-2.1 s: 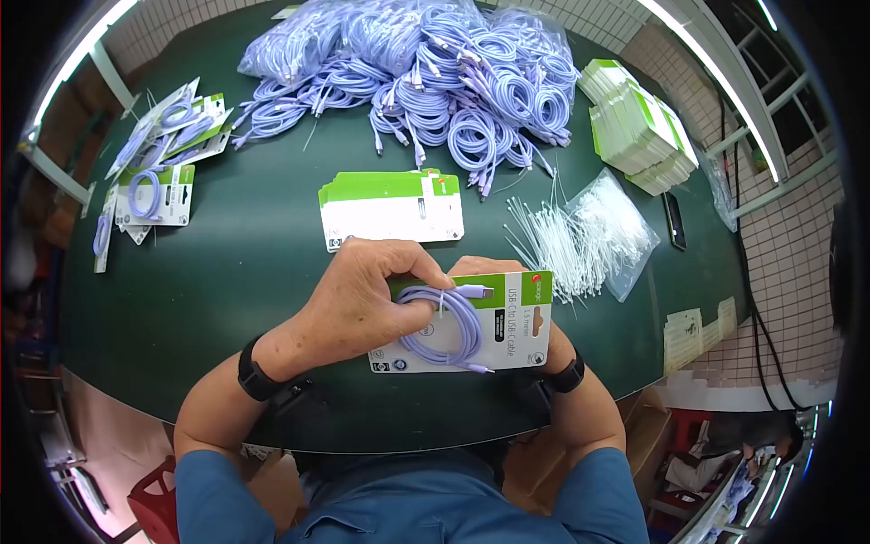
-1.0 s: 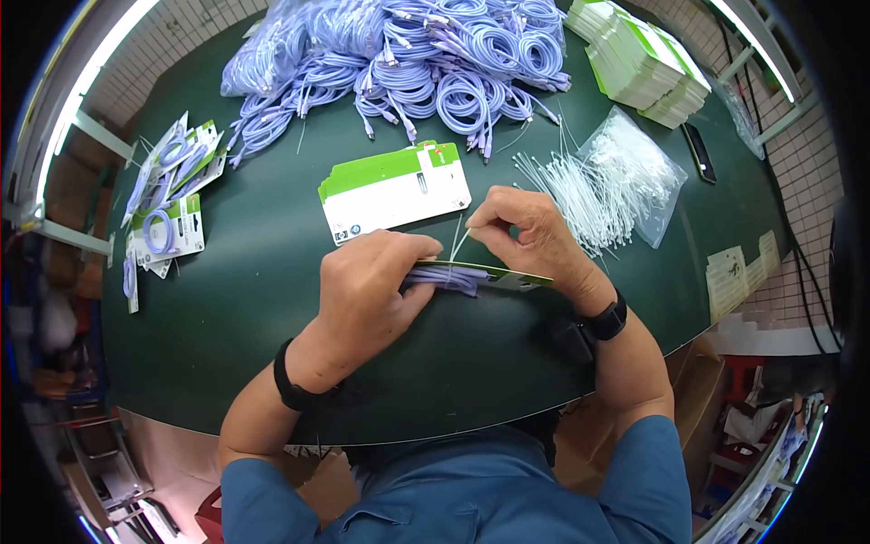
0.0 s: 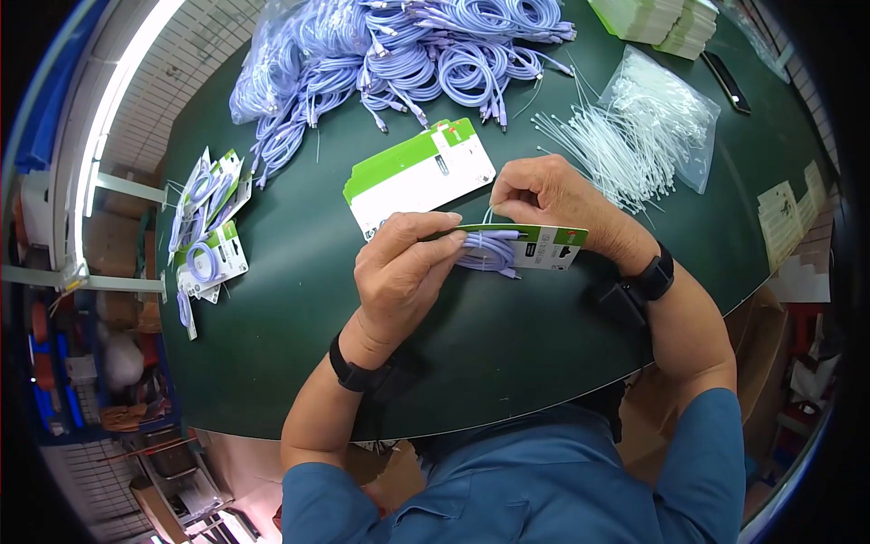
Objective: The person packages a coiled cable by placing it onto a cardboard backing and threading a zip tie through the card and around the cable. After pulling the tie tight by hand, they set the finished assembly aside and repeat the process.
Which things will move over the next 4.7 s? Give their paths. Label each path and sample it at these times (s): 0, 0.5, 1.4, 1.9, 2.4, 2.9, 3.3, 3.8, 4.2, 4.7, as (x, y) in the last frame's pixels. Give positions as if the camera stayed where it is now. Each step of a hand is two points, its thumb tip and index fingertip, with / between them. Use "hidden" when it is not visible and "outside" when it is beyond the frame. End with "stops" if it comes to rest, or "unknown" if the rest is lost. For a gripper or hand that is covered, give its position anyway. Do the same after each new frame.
green and white backing card: (511, 246) (514, 269) (522, 274) (432, 174) (447, 198) (451, 219) (467, 221) (468, 238) (470, 231) (488, 198)
coiled lavender cable: (483, 250) (485, 278) (505, 282) (425, 210) (450, 224) (457, 248) (474, 251) (479, 271) (484, 263) (498, 226)
white zip tie: (487, 216) (491, 233) (491, 244) hidden hidden hidden hidden hidden hidden hidden
left hand: (459, 248)/(457, 237) (486, 272)/(485, 242) (491, 287)/(494, 271) (413, 203)/(398, 186) (411, 198)/(369, 155) (443, 226)/(440, 199) (461, 228)/(463, 204) (472, 247)/(465, 233) (469, 242)/(459, 232) (497, 287)/(504, 260)
right hand: (506, 208)/(506, 207) (495, 216)/(498, 214) (493, 225)/(498, 223) (544, 127)/(522, 124) (480, 194)/(462, 183) (481, 223)/(456, 202) (487, 199)/(466, 199) (479, 213)/(468, 218) (486, 203)/(466, 203) (515, 155)/(489, 163)

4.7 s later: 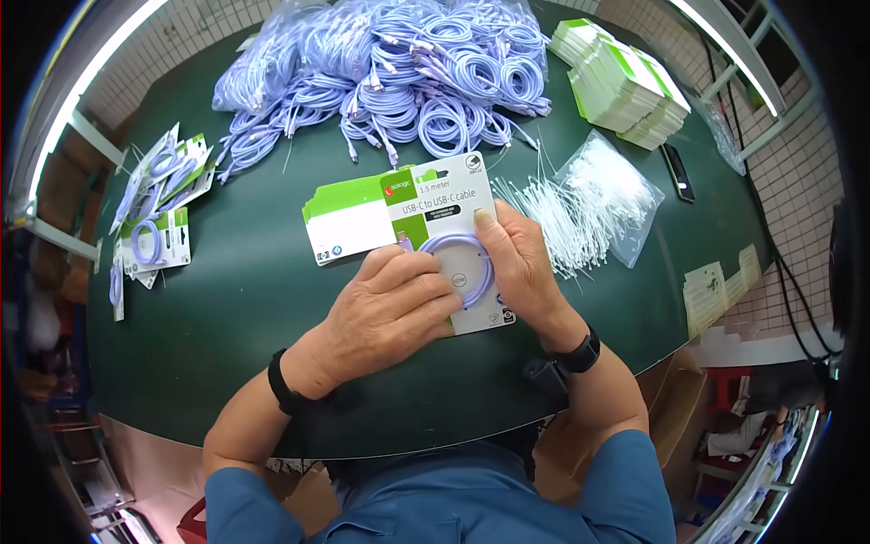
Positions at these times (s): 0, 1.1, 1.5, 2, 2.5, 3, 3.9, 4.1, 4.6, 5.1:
green and white backing card: (449, 246) (447, 252) (466, 230) (457, 244) (434, 234) (406, 257) (405, 260) (404, 260) (407, 255) (379, 226)
coiled lavender cable: (453, 272) (447, 273) (465, 251) (449, 273) (420, 251) (404, 280) (412, 268) (411, 268) (412, 264) (386, 230)
left hand: (441, 325)/(454, 302) (455, 313)/(465, 292) (441, 287)/(423, 255) (436, 279)/(440, 245) (407, 272)/(392, 216) (400, 265)/(367, 186) (401, 255)/(396, 227) (402, 255)/(396, 224) (401, 252)/(394, 222) (357, 220)/(359, 195)
right hand: (480, 215)/(453, 215) (466, 215)/(451, 228) (499, 201)/(472, 200) (469, 228)/(463, 207) (531, 185)/(555, 147) (437, 281)/(429, 233) (452, 249)/(460, 203) (439, 254)/(437, 233) (426, 248)/(427, 225) (514, 224)/(518, 215)

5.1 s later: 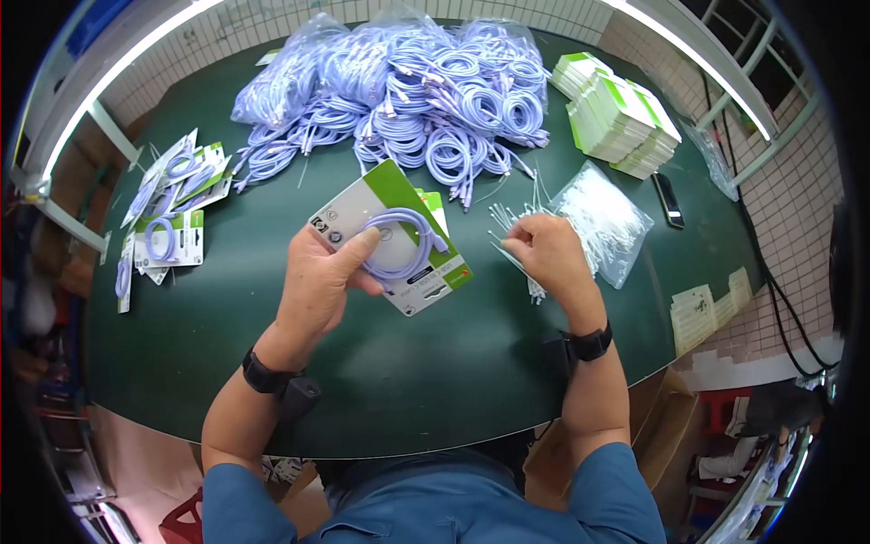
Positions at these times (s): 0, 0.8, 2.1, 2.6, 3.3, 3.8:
green and white backing card: (390, 239) (355, 226) (383, 234) (378, 231) (374, 230) (383, 235)
coiled lavender cable: (397, 243) (373, 221) hidden hidden hidden hidden
white zip tie: hidden (323, 182) (376, 206) (366, 196) (361, 198) (374, 201)
white zip tie: (508, 253) (500, 250) (478, 239) (474, 301) (551, 201) (534, 195)
left hand: (372, 233)/(374, 211) (363, 244)/(362, 212) (392, 268)/(382, 255) (391, 273)/(370, 267) (384, 265)/(369, 263) (394, 276)/(373, 274)
right hand: (509, 246)/(514, 238) (507, 251)/(514, 253) (478, 241)/(473, 235) (461, 299)/(471, 298) (541, 203)/(540, 197) (526, 205)/(525, 197)

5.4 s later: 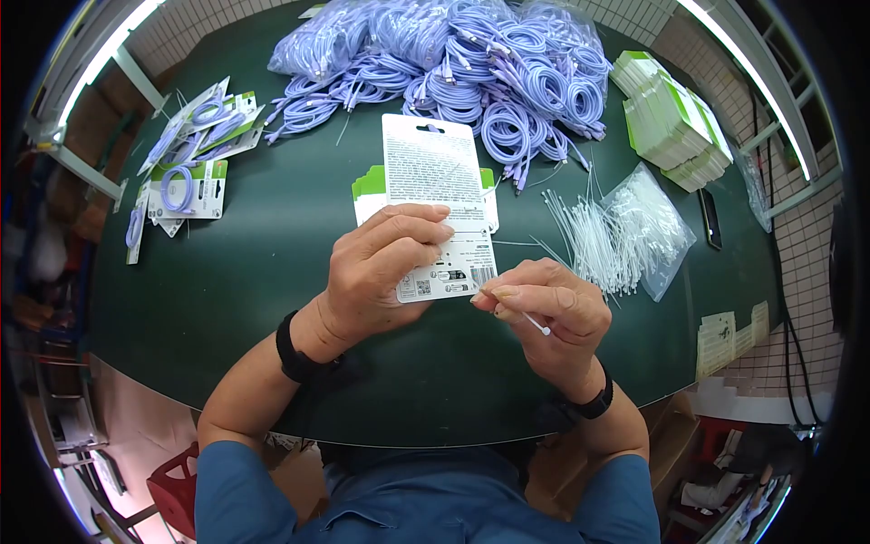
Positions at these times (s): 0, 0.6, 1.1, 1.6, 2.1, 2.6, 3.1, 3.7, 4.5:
green and white backing card: hidden (442, 214) (449, 223) (511, 350) (460, 279) (463, 294) (466, 297) (465, 287) (465, 279)
white zip tie: hidden (449, 174) (460, 190) (494, 268) hidden hidden hidden hidden hidden
white zip tie: (514, 307) (500, 314) (491, 303) (554, 308) (464, 263) (466, 278) (468, 280) (479, 274) (465, 291)
right hand: (489, 308)/(494, 297) (481, 319)/(483, 305) (478, 300)/(476, 291) (538, 334)/(526, 312) (513, 279)/(515, 267) (492, 292)/(477, 284) (489, 292)/(473, 286) (489, 279)/(493, 275) (458, 328)/(467, 327)

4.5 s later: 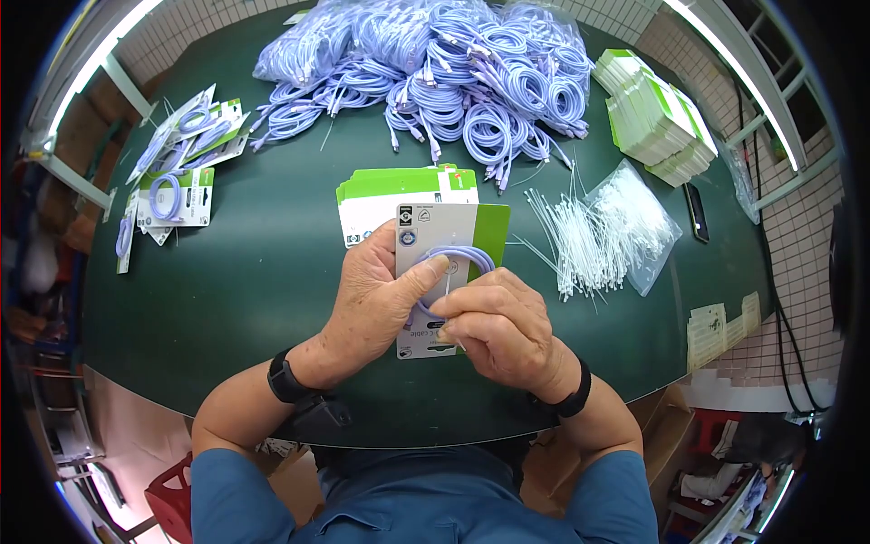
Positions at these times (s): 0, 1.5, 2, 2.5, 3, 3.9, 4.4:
green and white backing card: (447, 279) (456, 295) (458, 296) (453, 295) (450, 304) (474, 316) (478, 322)
coiled lavender cable: (450, 282) (456, 298) (458, 299) (453, 298) (453, 305) (474, 327) (479, 330)
white zip tie: (447, 290) (465, 266) (469, 264) (464, 263) (464, 271) (483, 306) (483, 311)
left hand: (439, 260)/(443, 227) (454, 274)/(457, 242) (456, 276)/(459, 246) (455, 276)/(459, 245) (457, 282)/(462, 250) (470, 308)/(478, 271) (473, 321)/(479, 285)
right hand: (441, 327)/(450, 325) (475, 285)/(467, 279) (479, 277)/(476, 267) (475, 269)/(474, 267) (477, 272)/(472, 266) (508, 241)/(499, 241) (496, 270)/(495, 279)

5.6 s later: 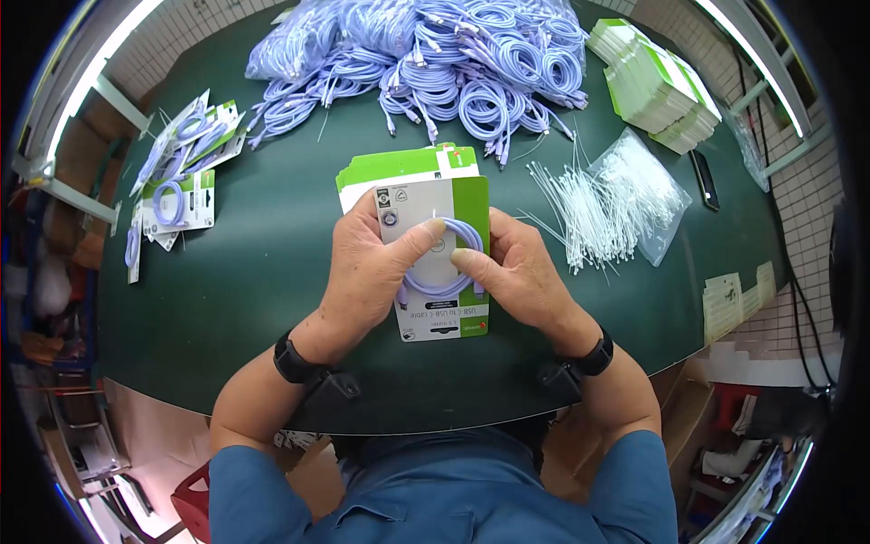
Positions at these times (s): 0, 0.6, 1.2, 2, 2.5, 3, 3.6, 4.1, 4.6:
green and white backing card: (436, 260) (473, 238) (474, 237) (499, 227) (255, 128) (199, 111) stops
coiled lavender cable: (440, 257) (472, 232) (475, 227) (506, 221) (243, 117) (200, 106) stops
white zip tie: (435, 216) (468, 194) (477, 189) (509, 182) hidden hidden hidden hidden hidden
coiled lavender cable: (485, 110) (485, 110) (485, 110) (485, 110) (485, 110) (485, 110) (491, 102) (498, 148) (474, 225)
left hand: (435, 223)/(425, 193) (479, 275)/(481, 256) (476, 275)/(483, 261) (471, 280)/(454, 226) (243, 170)/(254, 164) (305, 147)/(304, 139) (499, 114)/(517, 103) (513, 164)/(510, 141) (487, 259)/(497, 236)
right hand: (460, 246)/(450, 226) (492, 215)/(487, 219) (507, 208)/(490, 199) (546, 201)/(519, 184) (496, 208)/(476, 194) (458, 253)/(450, 239) (463, 248)/(457, 236) (528, 199)/(489, 199) (503, 224)/(470, 216)

